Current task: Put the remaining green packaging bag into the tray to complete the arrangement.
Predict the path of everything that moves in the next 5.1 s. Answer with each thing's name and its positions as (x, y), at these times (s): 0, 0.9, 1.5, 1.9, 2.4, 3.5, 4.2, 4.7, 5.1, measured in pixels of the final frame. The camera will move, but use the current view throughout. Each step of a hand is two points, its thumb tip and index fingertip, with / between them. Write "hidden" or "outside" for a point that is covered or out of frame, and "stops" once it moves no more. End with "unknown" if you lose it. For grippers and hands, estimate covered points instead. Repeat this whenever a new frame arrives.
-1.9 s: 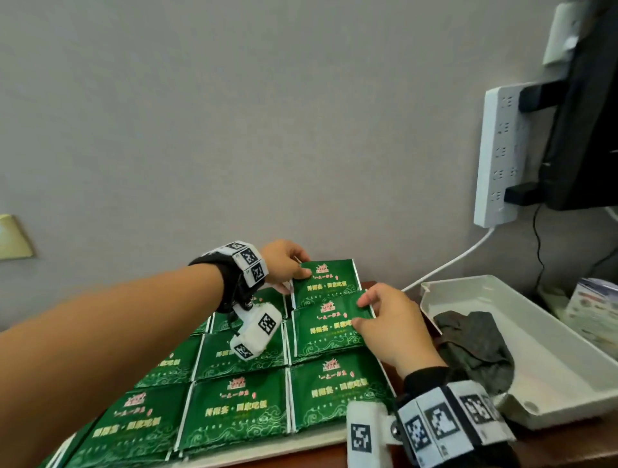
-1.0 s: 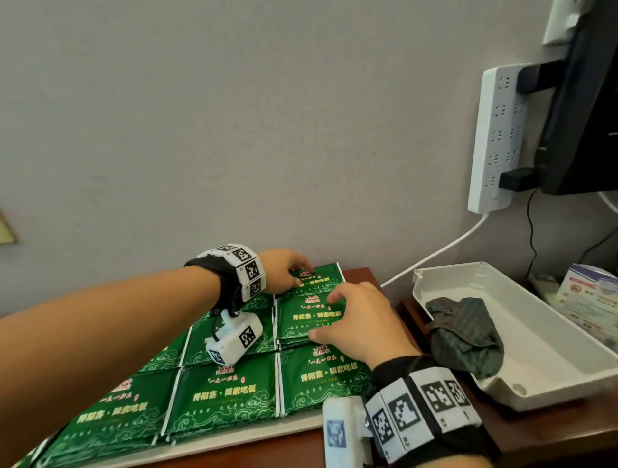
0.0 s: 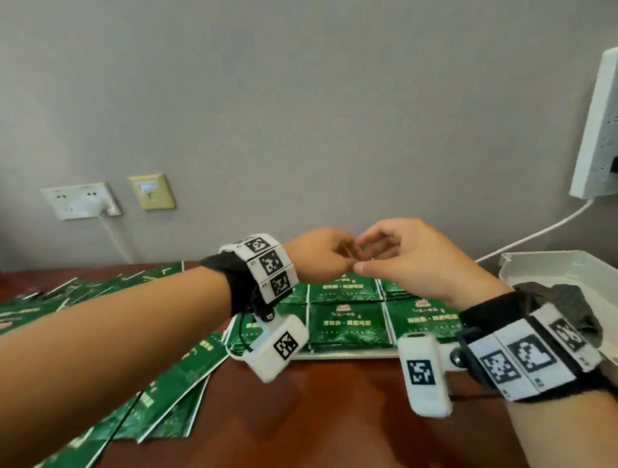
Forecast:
green packaging bag: hidden (160, 373) (123, 368) (85, 332) (59, 333) (143, 367) (206, 274) (274, 249) (280, 260)
green packaging bag: hidden hidden (159, 371) (159, 371) (130, 377) (200, 399) (283, 256) (339, 244) (341, 253)
left hand: (358, 264)/(358, 263) (140, 395)/(146, 347) (85, 373)/(108, 318) (84, 337)/(74, 325) (33, 307)/(37, 310) (130, 367)/(134, 354) (182, 274)/(192, 266) (257, 249)/(245, 251) (261, 259)/(257, 257)
right hand: (351, 271)/(354, 251) (172, 396)/(197, 361) (155, 403)/(184, 362) (151, 368)/(175, 332) (161, 386)/(169, 328) (235, 354)/(230, 340) (303, 262)/(301, 234) (354, 245)/(353, 231) (355, 252)/(361, 243)

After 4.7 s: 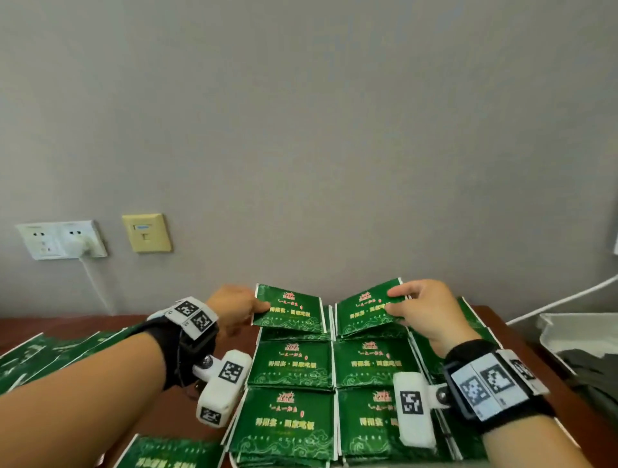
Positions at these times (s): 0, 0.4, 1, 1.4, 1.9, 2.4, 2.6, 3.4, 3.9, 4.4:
green packaging bag: (290, 309) (295, 320) (296, 321) (298, 320) (297, 320) stops
green packaging bag: (370, 308) (372, 318) (368, 319) (363, 320) (362, 321) (356, 332) stops
green packaging bag: (169, 454) (169, 454) (169, 454) (169, 454) (169, 454) (169, 454) (169, 454) outside outside outside
left hand: (269, 307)/(256, 311) (273, 319)/(267, 315) (283, 312)/(262, 298) (293, 322)/(272, 296) (292, 330)/(273, 305) (265, 340)/(246, 310) (182, 430)/(165, 426) outside outside outside
right hand: (387, 309)/(385, 292) (387, 316)/(395, 306) (374, 321)/(397, 309) (390, 341)/(394, 317) (381, 334)/(393, 317) (316, 350)/(334, 331) (223, 462)/(248, 430) outside outside outside

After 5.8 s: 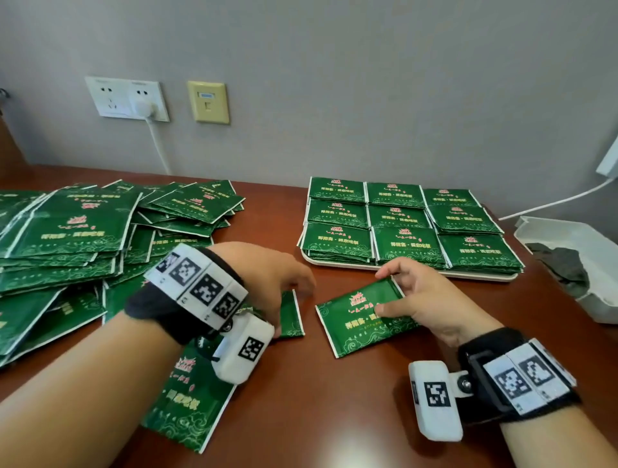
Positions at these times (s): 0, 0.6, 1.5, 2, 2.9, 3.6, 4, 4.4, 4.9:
green packaging bag: (285, 317) (305, 280) (340, 187) (331, 215) (334, 213) stops
green packaging bag: (367, 315) (379, 277) (411, 183) (393, 228) (384, 226) (381, 226) (383, 227) (387, 227) (408, 216)
left hand: (282, 330)/(318, 291) (288, 260)/(285, 241) (313, 187)/(317, 183) (308, 207)/(311, 202) (366, 241)/(360, 218) (358, 237)/(346, 231) (356, 236)/(346, 226) (354, 235)/(338, 226) (354, 265)/(329, 225)
right hand: (376, 315)/(375, 282) (399, 273)/(398, 245) (428, 180)/(455, 161) (416, 206)/(419, 187) (382, 236)/(372, 220) (398, 230)/(393, 237) (409, 232)/(405, 222) (422, 229)/(415, 218) (390, 236)/(397, 220)

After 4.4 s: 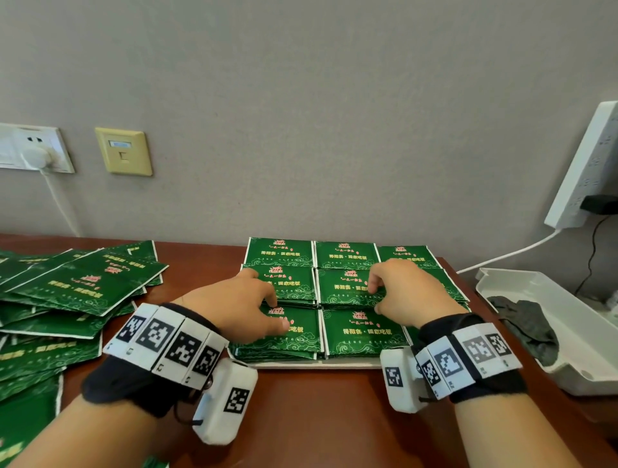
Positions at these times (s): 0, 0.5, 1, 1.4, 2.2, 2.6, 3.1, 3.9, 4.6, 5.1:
green packaging bag: (345, 286) (358, 280) stops
green packaging bag: (27, 420) (27, 420) (27, 420) (27, 420) outside (63, 445) outside stops
stack of green packaging bags: outside outside outside outside outside outside outside (39, 454) outside outside
left hand: (295, 324)/(279, 306) (296, 367)/(266, 306) (251, 344)/(258, 314) (209, 346)/(204, 326) outside outside outside outside outside (176, 406)/(168, 424)
right hand: (379, 305)/(370, 294) (340, 325)/(347, 302) (342, 329)/(349, 307) (277, 357)/(289, 336) outside/(106, 461) (98, 430)/(140, 392) outside outside/(57, 416) outside/(259, 460) (284, 467)/(283, 426)

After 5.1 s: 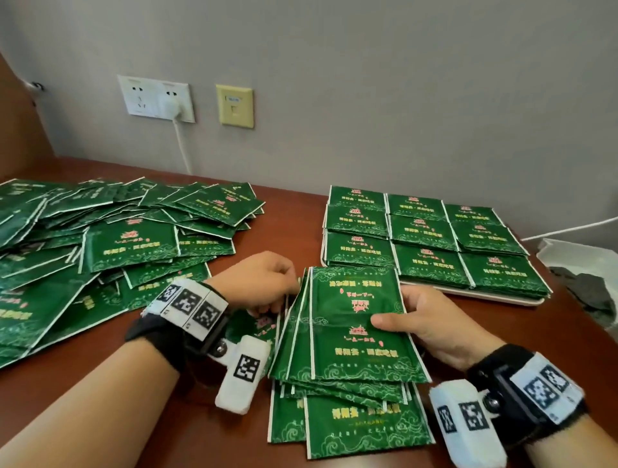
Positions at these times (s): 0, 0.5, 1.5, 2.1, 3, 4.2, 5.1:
stack of green packaging bags: (346, 330) (332, 356) (338, 342) stops
green packaging bag: (362, 323) (397, 311) (432, 278) (402, 299) (505, 201) (534, 248) (516, 267)
green packaging bag: hidden (338, 342) (347, 345) (309, 305) (420, 205) (469, 214) (479, 219)
left hand: (295, 284)/(292, 293) (328, 320)/(291, 310) (339, 315)/(345, 305) (311, 253)/(293, 253) (407, 197)/(421, 185) (465, 208)/(465, 207) (485, 220)/(490, 206)
right hand: (374, 326)/(368, 310) (416, 279)/(418, 295) (451, 263)/(457, 248) (413, 287)/(418, 273) (505, 221)/(519, 205) (530, 252)/(541, 247) (529, 273)/(531, 265)

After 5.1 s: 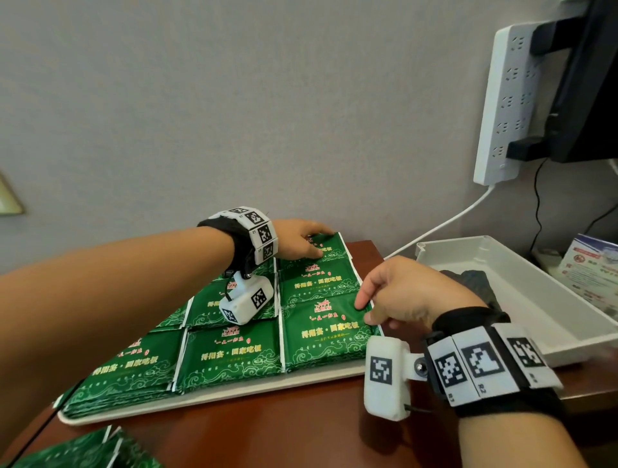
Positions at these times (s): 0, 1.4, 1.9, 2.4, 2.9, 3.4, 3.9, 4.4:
green packaging bag: (326, 329) (272, 370) stops
green packaging bag: (323, 251) (302, 251) stops
green packaging bag: hidden outside outside outside outside (146, 445) outside outside
left hand: (322, 253)/(331, 232) outside/(40, 461) outside outside outside outside outside outside
right hand: (364, 320)/(357, 313) outside outside (86, 452)/outside (155, 384)/(148, 394) (199, 357)/(188, 378) (147, 397)/(146, 413) (123, 412)/(124, 429)

